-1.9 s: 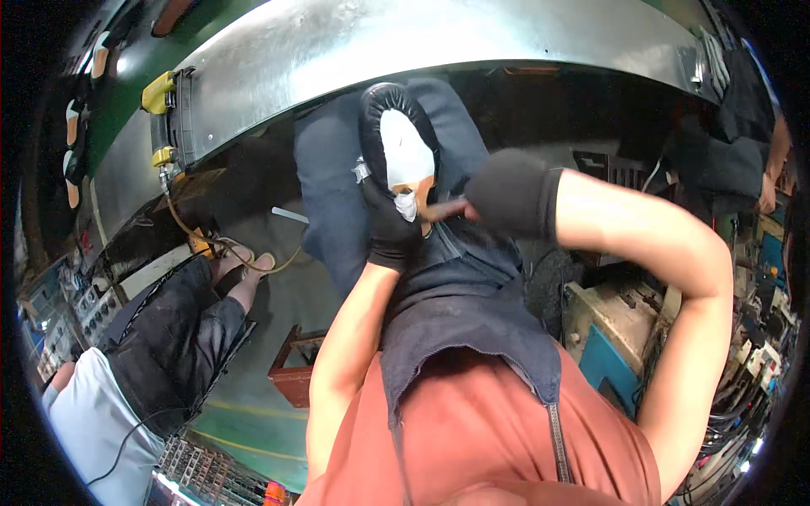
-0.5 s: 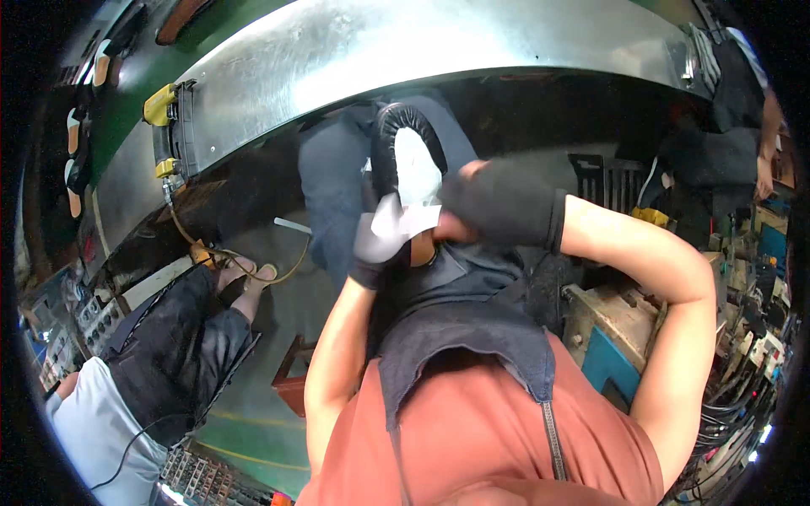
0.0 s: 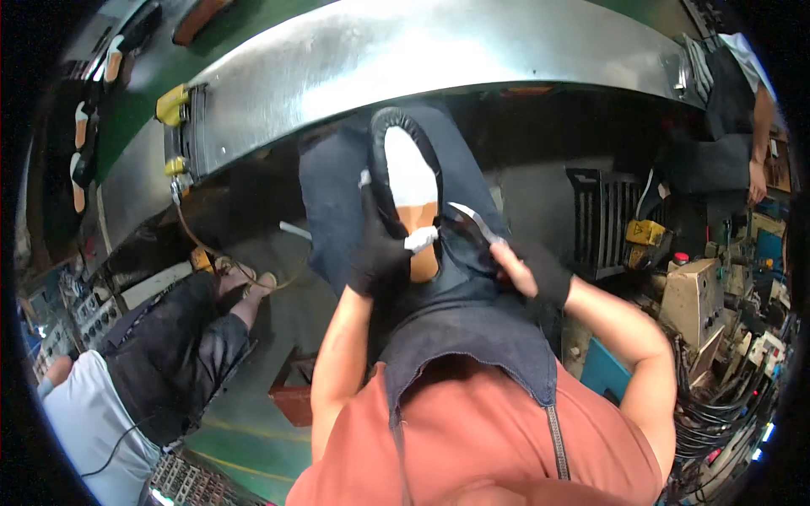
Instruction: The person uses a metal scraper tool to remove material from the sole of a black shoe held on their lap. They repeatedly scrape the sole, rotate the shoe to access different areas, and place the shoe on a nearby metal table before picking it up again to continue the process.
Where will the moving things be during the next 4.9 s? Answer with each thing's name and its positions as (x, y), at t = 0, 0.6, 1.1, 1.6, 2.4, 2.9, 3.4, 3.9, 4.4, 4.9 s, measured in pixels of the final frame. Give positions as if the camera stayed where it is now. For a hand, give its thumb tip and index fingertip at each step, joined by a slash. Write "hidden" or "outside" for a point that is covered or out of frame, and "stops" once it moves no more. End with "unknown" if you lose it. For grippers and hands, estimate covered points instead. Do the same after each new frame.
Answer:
metal lasting pliers (scraper tool): (476, 225) (451, 195) (432, 184) (430, 184) (421, 218) (415, 256) (457, 333) (459, 333) (465, 334) (420, 178)
black leather shoe: (409, 187) outside outside outside outside hidden hidden hidden hidden hidden
black leather shoe: (202, 19) (202, 19) outside outside (393, 247) (363, 189) (402, 248) (393, 264) (397, 258) (389, 200)
left hand: (432, 237)/(381, 173) (402, 87)/(409, 68) (205, 15)/(182, 32) (195, 30)/(208, 25) (324, 148)/(379, 145) (311, 175)/(394, 167) (384, 209)/(417, 232) (344, 235)/(414, 246) (347, 231)/(408, 226) (402, 200)/(373, 184)
right hand: (492, 247)/(492, 263) (457, 203)/(454, 230) (443, 189)/(442, 219) (444, 189)/(435, 216) (446, 247)/(428, 263) (422, 277)/(423, 273) (462, 337)/(460, 317) (461, 340)/(467, 317) (463, 333)/(458, 307) (438, 175)/(427, 212)

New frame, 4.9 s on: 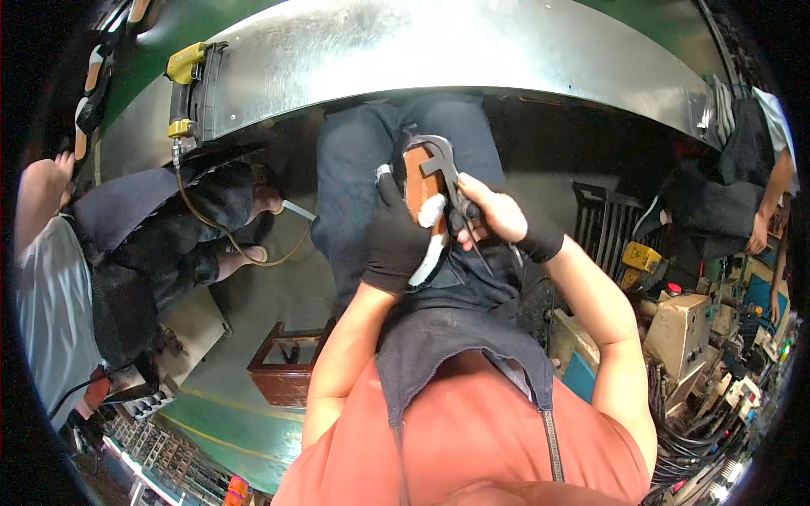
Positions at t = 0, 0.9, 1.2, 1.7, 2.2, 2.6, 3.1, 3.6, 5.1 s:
metal lasting pliers (scraper tool): (445, 177) (434, 225) (460, 255) (432, 314) (436, 321) (488, 261) (446, 236) (424, 281) (469, 183)
black leather shoe: (425, 202) (413, 200) (428, 205) (434, 201) (437, 199) (381, 207) (421, 172) (408, 171) outside
left hand: (422, 195)/(392, 173) (423, 205)/(386, 170) (418, 261)/(401, 234) (453, 264)/(424, 224) (450, 284)/(400, 229) (378, 215)/(331, 182) (397, 216)/(410, 192) (397, 204)/(413, 190) (382, 31)/(391, 16)
right hand: (465, 177)/(447, 212) (479, 245)/(491, 226) (482, 267)/(491, 263) (465, 300)/(476, 279) (463, 319)/(471, 297) (510, 285)/(514, 290) (469, 245)/(488, 244) (454, 278)/(463, 260) (477, 186)/(467, 223)

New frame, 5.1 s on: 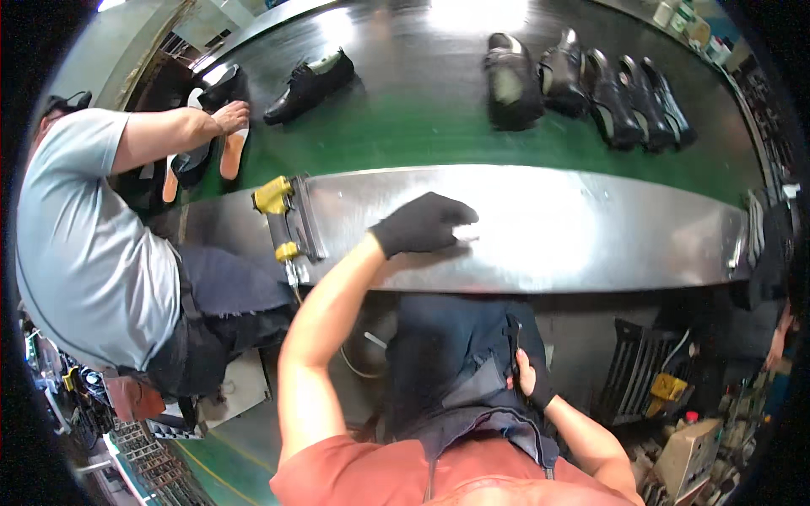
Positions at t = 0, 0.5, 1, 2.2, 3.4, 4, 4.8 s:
metal lasting pliers (scraper tool): (515, 344) (507, 344) (505, 346) (499, 381) hidden (492, 359) (495, 379)
black leather shoe: (310, 86) (309, 82) (313, 88) (466, 427) (451, 437) (460, 395) (472, 387)
left hand: (462, 226)/(469, 207) (268, 115)/(269, 105) (334, 108)/(312, 117) (487, 342)/(481, 328) (484, 458)/(453, 400) (452, 350)/(463, 339) (480, 385)/(475, 363)
right hand: (521, 349)/(509, 375) (513, 338)/(506, 376) (512, 354)/(500, 374) (506, 410)/(487, 413) (485, 464)/(496, 444) (502, 387)/(495, 403) (509, 393)/(521, 394)

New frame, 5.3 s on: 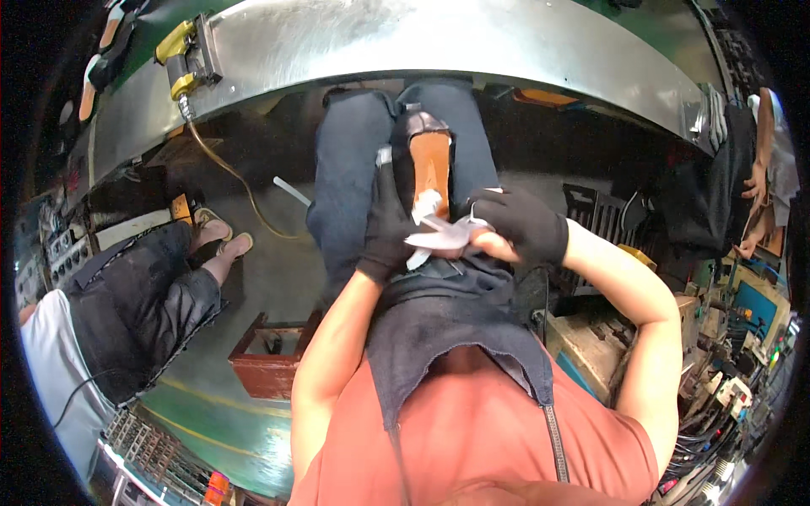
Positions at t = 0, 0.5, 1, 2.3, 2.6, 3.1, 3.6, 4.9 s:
metal lasting pliers (scraper tool): (445, 235) (478, 243) (413, 349) (429, 226) (453, 204) (431, 233) (429, 196) (407, 204)
black leather shoe: (427, 180) (430, 178) (436, 190) (428, 167) (419, 158) (406, 164) (411, 165) (416, 162)
left hand: (434, 214)/(391, 167) (428, 230)/(403, 210) (442, 261)/(403, 219) (399, 226)/(398, 203) (422, 203)/(395, 171) (374, 183)/(404, 169) (433, 197)/(415, 175) (418, 177)/(413, 153)
right hand: (470, 244)/(465, 227) (499, 257)/(507, 262) (446, 346)/(453, 313) (452, 237)/(470, 228) (485, 211)/(502, 205) (461, 239)/(468, 232) (463, 218)/(473, 206) (460, 224)/(462, 219)

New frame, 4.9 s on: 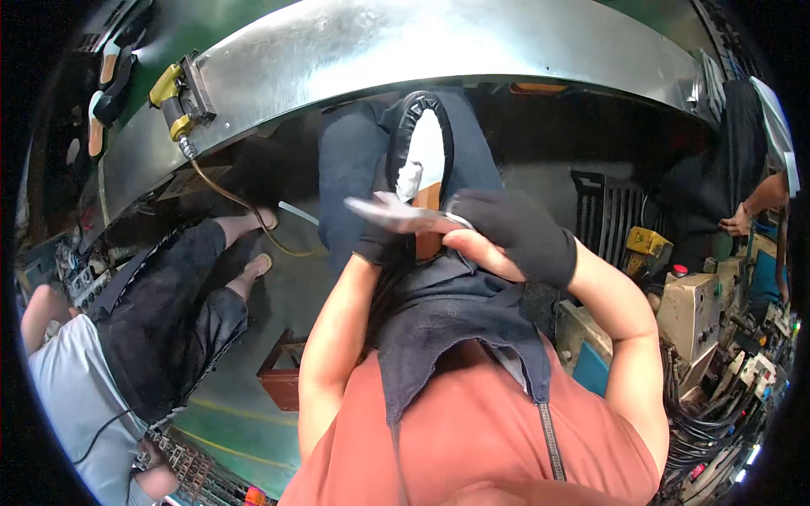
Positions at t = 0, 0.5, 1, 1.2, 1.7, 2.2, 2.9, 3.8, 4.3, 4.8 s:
metal lasting pliers (scraper tool): (405, 216) (491, 225) (449, 148) (443, 149) (433, 169) (446, 166) (449, 188) (442, 168) (481, 203) (441, 226)
black leather shoe: (420, 167) (412, 179) outside stops
black leather shoe: hidden hidden hidden hidden hidden (124, 35) (124, 35) outside (349, 257) (441, 262)
left hand: (420, 185)/(413, 161) (406, 175)/(402, 154) (413, 21)/(426, 14) (393, 158)/(409, 159) (393, 230)/(405, 244) (367, 192)/(406, 197) (371, 154)/(390, 121) outside (330, 211)/(293, 158) (378, 132)/(421, 145)
right hand: (458, 232)/(462, 225) (487, 241)/(481, 258) (459, 160)/(455, 158) (453, 156)/(453, 185) (437, 180)/(449, 206) (448, 167)/(446, 182) (445, 174)/(449, 202) (438, 153)/(441, 185) (486, 217)/(470, 219) (460, 245)/(440, 263)

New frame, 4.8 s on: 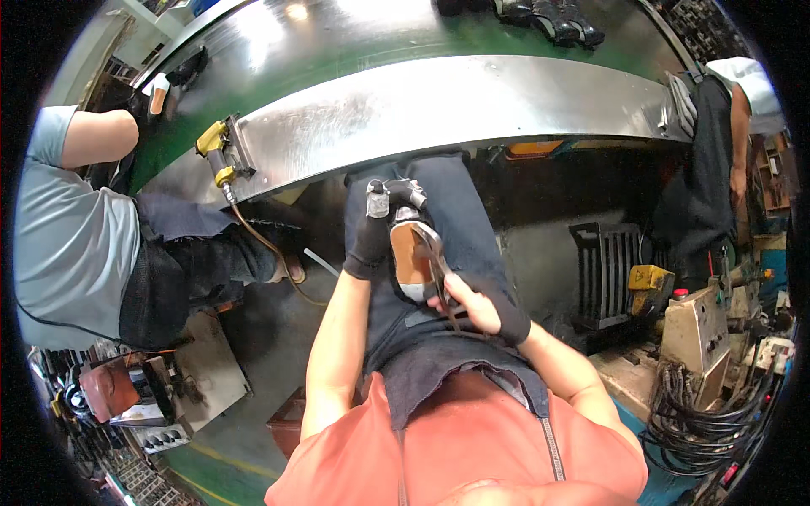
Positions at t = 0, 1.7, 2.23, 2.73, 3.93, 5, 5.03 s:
metal lasting pliers (scraper tool): (434, 266) (480, 377) (438, 243) (438, 237) (466, 262) (469, 267) (471, 267)
black leather shoe: (414, 253) (415, 292) (398, 233) (413, 226) (418, 231) stops
left hand: (381, 190)/(414, 200) (377, 285)/(402, 255) (376, 228)/(387, 224) (439, 263)/(394, 238) (418, 270)/(413, 265) (431, 270)/(402, 246) (430, 274)/(403, 251)
right hand: (449, 279)/(435, 298) (479, 366)/(472, 343) (449, 273)/(452, 292) (455, 246)/(476, 249) (482, 273)/(496, 276) (487, 283)/(496, 293) (486, 280)/(494, 290)

